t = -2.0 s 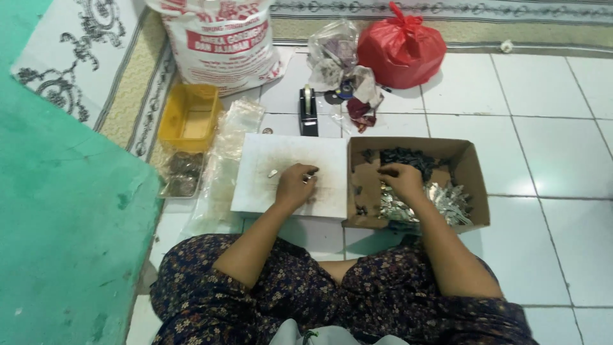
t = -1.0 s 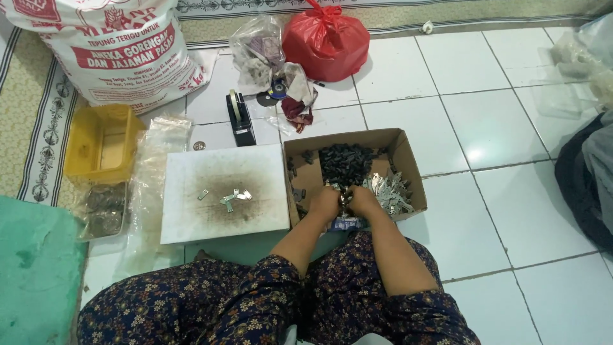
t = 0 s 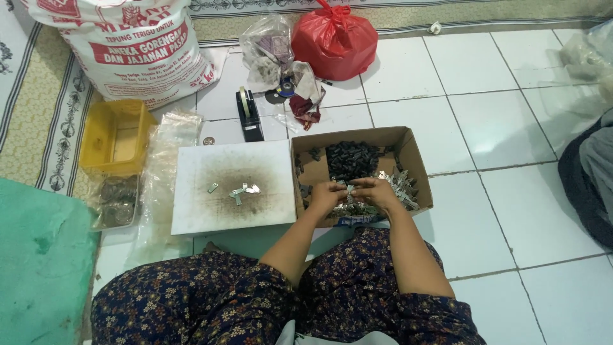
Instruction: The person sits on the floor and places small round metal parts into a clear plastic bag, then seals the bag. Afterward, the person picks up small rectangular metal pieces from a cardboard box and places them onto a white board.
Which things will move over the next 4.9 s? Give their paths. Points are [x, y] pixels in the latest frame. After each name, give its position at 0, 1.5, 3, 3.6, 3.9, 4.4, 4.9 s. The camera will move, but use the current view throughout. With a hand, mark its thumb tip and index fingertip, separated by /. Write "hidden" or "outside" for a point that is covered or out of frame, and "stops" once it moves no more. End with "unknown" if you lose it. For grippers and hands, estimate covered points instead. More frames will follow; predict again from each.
bunch of small rectangular metal pieces: [349, 191] [235, 187] hidden hidden hidden hidden hidden
bunch of small rectangular metal pieces: hidden hidden [341, 196] [341, 192] [343, 191] [340, 188] [262, 192]
left hand: [348, 193]/[346, 187] [212, 194]/[212, 187] [337, 201]/[335, 196] [340, 197]/[339, 188] [344, 200]/[340, 191] [341, 198]/[338, 192] [261, 194]/[260, 190]
right hand: [350, 194]/[352, 181] [256, 185]/[248, 175] [346, 201]/[346, 195] [345, 195]/[344, 186] [348, 196]/[346, 181] [341, 192]/[342, 176] [262, 194]/[263, 180]

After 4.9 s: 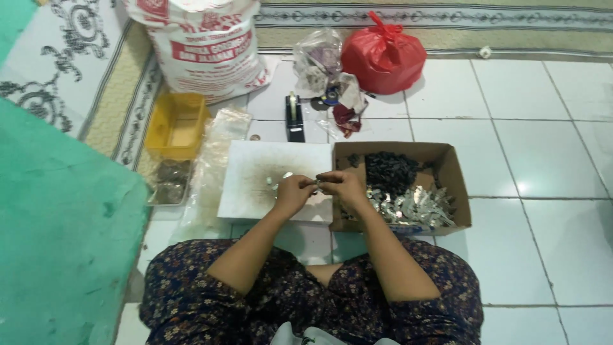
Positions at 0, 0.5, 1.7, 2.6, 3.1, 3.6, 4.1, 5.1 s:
bunch of small rectangular metal pieces: [317, 185] [279, 186] hidden hidden hidden hidden hidden hidden
bunch of small rectangular metal pieces: hidden hidden [389, 203] [387, 200] [388, 194] [387, 195] [356, 184] [284, 181]
left hand: [315, 187]/[314, 183] [274, 186]/[270, 184] [375, 209]/[375, 207] [387, 200]/[381, 196] [386, 194]/[381, 191] [386, 195]/[380, 193] [351, 181]/[349, 180] [279, 179]/[279, 173]
right hand: [317, 187]/[319, 174] [284, 181]/[282, 175] [385, 217]/[385, 205] [389, 205]/[391, 198] [390, 198]/[391, 191] [390, 198]/[393, 190] [358, 185]/[362, 177] [336, 177]/[334, 169]

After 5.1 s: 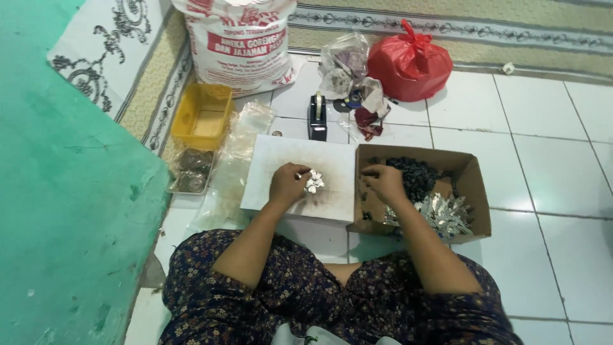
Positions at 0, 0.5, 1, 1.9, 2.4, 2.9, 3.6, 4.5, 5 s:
bunch of small rectangular metal pieces: hidden [405, 212] [404, 213] [405, 208] [404, 206] [407, 205] [408, 201] [335, 176] [311, 175]
left hand: [309, 175]/[309, 170] [404, 214]/[404, 210] [396, 216]/[398, 217] [401, 206]/[399, 205] [404, 206]/[396, 200] [405, 205]/[397, 199] [408, 202]/[399, 198] [331, 178]/[331, 171] [298, 162]/[296, 156]
right hand: [366, 178]/[364, 170] [406, 220]/[405, 213] [405, 224]/[403, 216] [412, 208]/[412, 202] [414, 208]/[412, 200] [415, 205]/[414, 197] [417, 206]/[415, 197] [337, 179]/[338, 169] [326, 172]/[324, 164]

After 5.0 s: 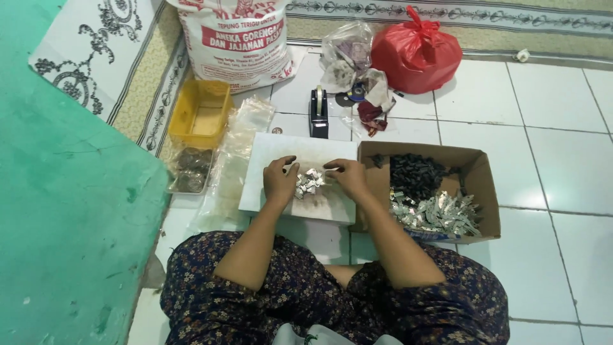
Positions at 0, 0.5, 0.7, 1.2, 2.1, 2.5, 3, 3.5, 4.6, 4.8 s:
bunch of small rectangular metal pieces: hidden hidden [417, 214] [411, 215] [410, 212] [411, 205] [415, 206] [417, 206] [305, 178] [311, 180]
left hand: [296, 165]/[295, 159] [401, 202]/[407, 194] [404, 214]/[406, 213] [401, 217]/[399, 217] [410, 207]/[405, 201] [410, 210]/[405, 197] [413, 207]/[405, 200] [414, 205]/[409, 201] [294, 169]/[290, 168] [304, 164]/[300, 161]
right hand: [327, 175]/[325, 166] [421, 213]/[418, 206] [415, 220]/[413, 207] [409, 226]/[407, 214] [413, 211]/[413, 207] [413, 209]/[413, 202] [416, 205]/[416, 201] [419, 204]/[421, 200] [315, 176]/[315, 168] [350, 175]/[350, 166]

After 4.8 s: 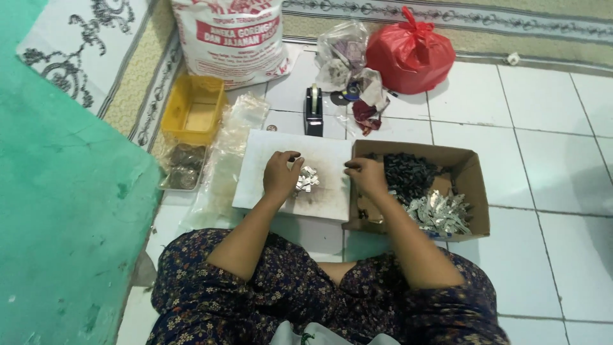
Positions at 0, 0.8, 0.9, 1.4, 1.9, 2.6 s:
left hand: [301, 159]/[298, 157] [389, 208]/[392, 205] [388, 209]/[390, 208] [394, 208]/[395, 209] [408, 207]/[404, 197] [403, 197]/[401, 196]
right hand: [347, 172]/[347, 163] [401, 215]/[399, 203] [401, 214]/[398, 203] [406, 217]/[400, 208] [411, 208]/[412, 197] [413, 205]/[414, 192]

